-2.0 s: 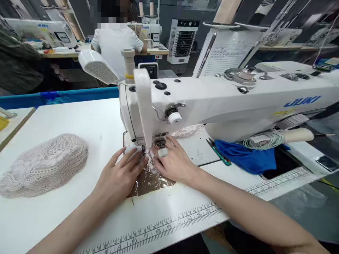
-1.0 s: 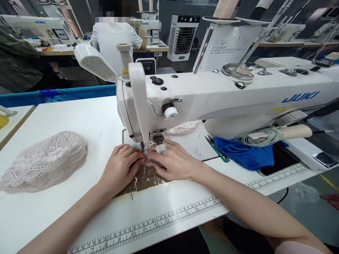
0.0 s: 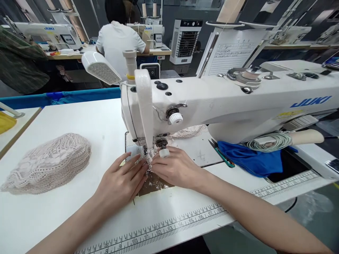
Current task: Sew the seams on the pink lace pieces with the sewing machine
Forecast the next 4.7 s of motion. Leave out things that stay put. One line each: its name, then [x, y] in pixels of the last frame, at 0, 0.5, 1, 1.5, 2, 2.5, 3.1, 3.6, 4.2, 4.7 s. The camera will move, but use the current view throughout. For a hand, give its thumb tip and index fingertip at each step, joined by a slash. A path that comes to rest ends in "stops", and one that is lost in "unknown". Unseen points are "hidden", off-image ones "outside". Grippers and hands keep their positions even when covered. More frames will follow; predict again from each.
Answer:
pink lace piece: [149, 161] [149, 160] [149, 160] [147, 161] [146, 159] [146, 157] [146, 154] [146, 152] [146, 151] [150, 153]
left hand: [145, 174]/[152, 166] [145, 174]/[150, 166] [145, 174]/[151, 166] [146, 173]/[148, 162] [147, 173]/[146, 158] [147, 172]/[146, 156] [146, 171]/[147, 156] [145, 169]/[146, 151] [144, 166]/[144, 149] [140, 166]/[146, 154]
right hand: [156, 164]/[158, 171] [156, 163]/[160, 171] [156, 162]/[158, 170] [155, 161]/[155, 167] [151, 162]/[151, 164] [153, 158]/[151, 160] [151, 160]/[150, 159] [152, 160]/[150, 158] [152, 159]/[150, 158] [159, 163]/[152, 169]

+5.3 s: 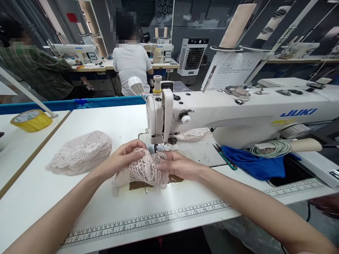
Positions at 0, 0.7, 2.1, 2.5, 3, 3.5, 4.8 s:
pink lace piece: [144, 170] [135, 171] [83, 152] [83, 152] [83, 148] stops
pink lace piece: [195, 134] [195, 134] [195, 134] [195, 134] [195, 134] [184, 132] [166, 193]
left hand: [148, 152]/[147, 153] [132, 154]/[137, 151] [54, 164]/[60, 165] [54, 171]/[55, 180] unknown
right hand: [155, 167]/[151, 161] [146, 172]/[142, 164] [96, 153]/[83, 151] [102, 152]/[87, 155] [132, 176]/[119, 178] [190, 135]/[191, 134] [169, 173]/[168, 174]

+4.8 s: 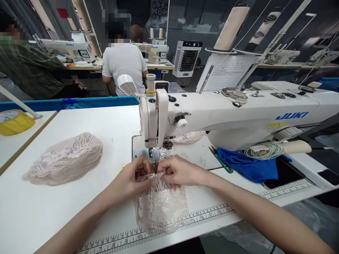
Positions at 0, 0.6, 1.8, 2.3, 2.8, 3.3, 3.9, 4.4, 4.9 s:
pink lace piece: [160, 203] [163, 192] [159, 193] [160, 207] [166, 195] [167, 183] [164, 179] stops
left hand: [155, 179]/[149, 173] [148, 172]/[146, 174] [141, 179]/[152, 175] [158, 190]/[154, 200] [150, 177]/[157, 172] [153, 176]/[158, 168] [156, 175]/[157, 161] stops
right hand: [164, 179]/[162, 181] [159, 172]/[156, 172] [160, 188]/[163, 192] [158, 188]/[159, 189] [155, 163]/[153, 165] [172, 153]/[173, 152] [164, 164]/[159, 162] stops

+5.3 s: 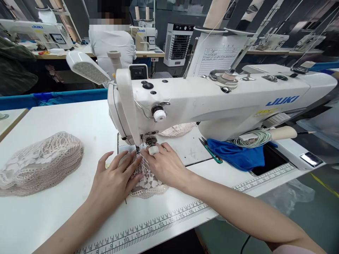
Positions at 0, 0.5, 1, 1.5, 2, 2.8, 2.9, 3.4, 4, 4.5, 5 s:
pink lace piece: [146, 176] [138, 165] [139, 156] [142, 163] [139, 167] [141, 167] [140, 169] stops
left hand: [140, 171]/[142, 156] [127, 179]/[132, 180] [135, 161]/[131, 170] [137, 173]/[135, 181] [134, 178]/[138, 179] [135, 180]/[136, 183] [136, 180]/[135, 183] [135, 181]/[137, 182] stops
right hand: [150, 159]/[147, 157] [155, 170]/[156, 177] [149, 155]/[146, 157] [151, 165]/[143, 165] [149, 170]/[149, 170] [148, 171]/[147, 172] [148, 171]/[146, 172] stops

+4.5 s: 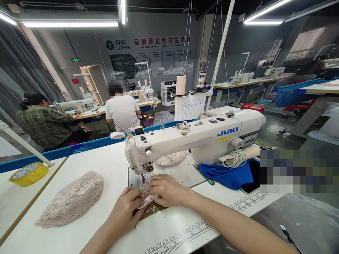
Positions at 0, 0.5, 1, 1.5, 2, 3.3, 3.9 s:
left hand: [144, 203]/[147, 206] [144, 204]/[147, 205] [143, 204]/[147, 205] [144, 204]/[147, 205] [145, 204]/[147, 205] [145, 205]/[151, 198] [142, 205]/[150, 196]

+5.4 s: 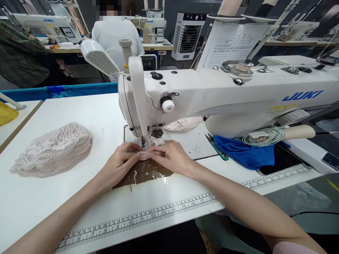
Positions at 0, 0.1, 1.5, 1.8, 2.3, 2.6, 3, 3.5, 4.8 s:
pink lace piece: [144, 150] [144, 151] [143, 148] [143, 148] [143, 146] [143, 145] [141, 141] [140, 139] [135, 163]
left hand: [141, 153]/[145, 162] [142, 162]/[146, 165] [141, 163]/[146, 152] [141, 161]/[146, 150] [143, 166]/[147, 154] [142, 164]/[148, 152] [142, 161]/[146, 148] [142, 161]/[146, 147] [132, 155]/[135, 151]
right hand: [147, 153]/[145, 154] [148, 158]/[147, 161] [152, 153]/[150, 157] [151, 151]/[148, 155] [148, 159]/[146, 157] [148, 156]/[146, 155] [149, 152]/[146, 151] [148, 151]/[146, 149] [147, 161]/[142, 163]

